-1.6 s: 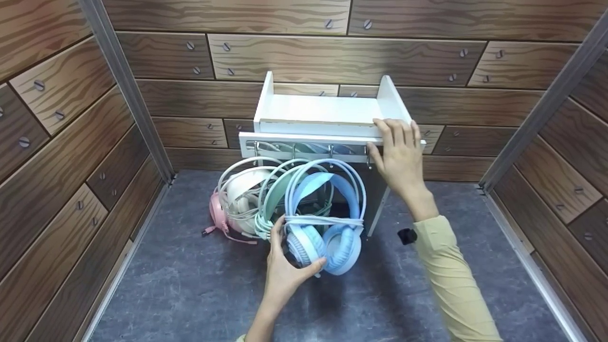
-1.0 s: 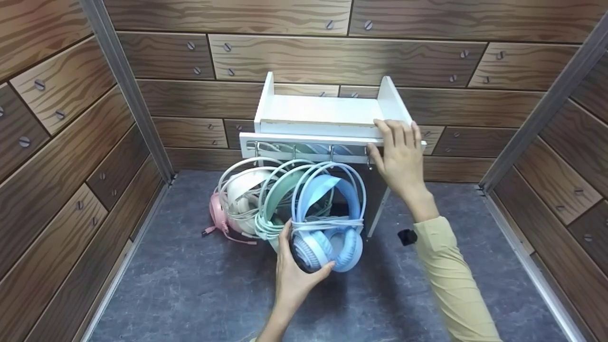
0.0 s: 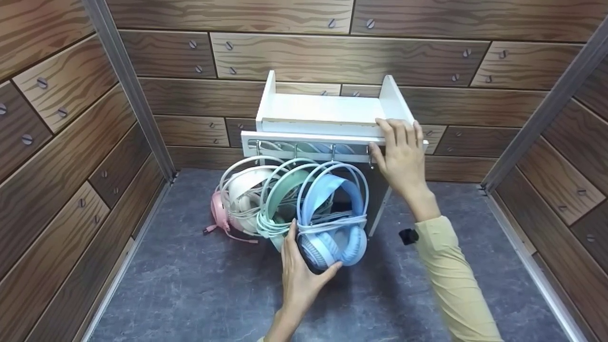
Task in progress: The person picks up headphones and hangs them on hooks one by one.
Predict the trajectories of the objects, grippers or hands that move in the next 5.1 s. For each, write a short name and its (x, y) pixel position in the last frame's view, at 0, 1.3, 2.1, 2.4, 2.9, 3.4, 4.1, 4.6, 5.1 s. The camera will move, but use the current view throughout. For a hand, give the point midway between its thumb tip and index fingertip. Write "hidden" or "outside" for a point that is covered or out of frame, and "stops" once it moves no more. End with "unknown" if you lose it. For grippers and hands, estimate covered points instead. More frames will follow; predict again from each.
left hand: (327, 244) (331, 242) (340, 241) (343, 241) (334, 234) (311, 233) (246, 216) (223, 215) (226, 223)

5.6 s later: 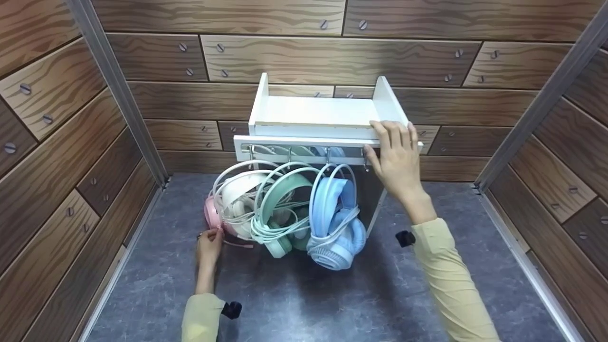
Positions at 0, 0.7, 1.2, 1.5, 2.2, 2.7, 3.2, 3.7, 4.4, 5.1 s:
pink headphones: (216, 213) (216, 214) (218, 220) (217, 225) (219, 231) (220, 238) (219, 241) (219, 241) (219, 241) (212, 248)
left hand: (230, 233) (234, 236) (232, 244) (231, 249) (228, 260) (228, 270) (224, 272) (199, 254) (214, 249) (207, 261)

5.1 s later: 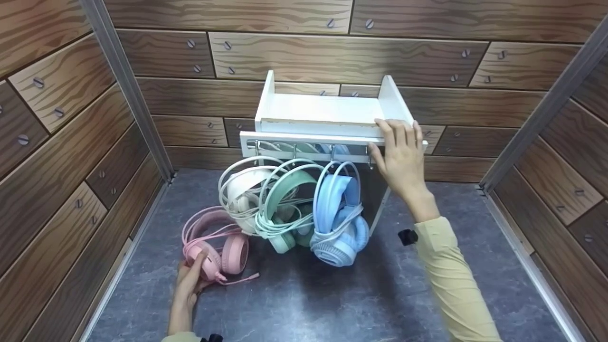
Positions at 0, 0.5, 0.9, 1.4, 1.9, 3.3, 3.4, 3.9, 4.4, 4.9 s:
pink headphones: (216, 242) (209, 246) (205, 247) (194, 246) (189, 244) (181, 243) (182, 242) (188, 240) (201, 237) (218, 235)
left hand: (211, 256) (208, 261) (204, 268) (196, 270) (190, 272) (180, 276) (180, 275) (185, 272) (195, 267) (206, 265)

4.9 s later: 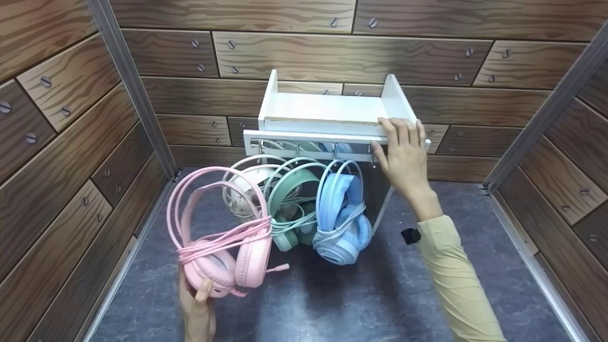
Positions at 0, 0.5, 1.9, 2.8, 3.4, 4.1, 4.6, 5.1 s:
pink headphones: (221, 233) (237, 232) (271, 230) (290, 231) (307, 234) (320, 237) (336, 240) (349, 242)
left hand: (210, 262) (223, 260) (253, 255) (271, 255) (287, 255) (296, 256) (308, 256) (320, 257)

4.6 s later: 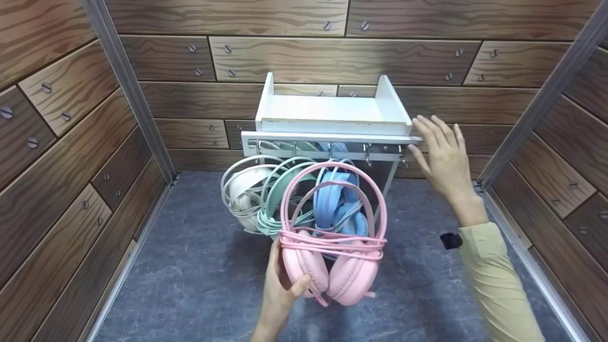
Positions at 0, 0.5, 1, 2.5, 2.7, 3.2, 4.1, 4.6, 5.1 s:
pink headphones: (333, 237) (346, 238) (352, 236) (371, 229) (376, 230) (385, 231) (393, 227) (400, 223) (403, 218)
left hand: (306, 252) (318, 253) (324, 251) (345, 244) (350, 246) (359, 247) (376, 246) (387, 244) (392, 240)
right hand: (417, 139) (418, 140) (419, 143) (423, 148) stops

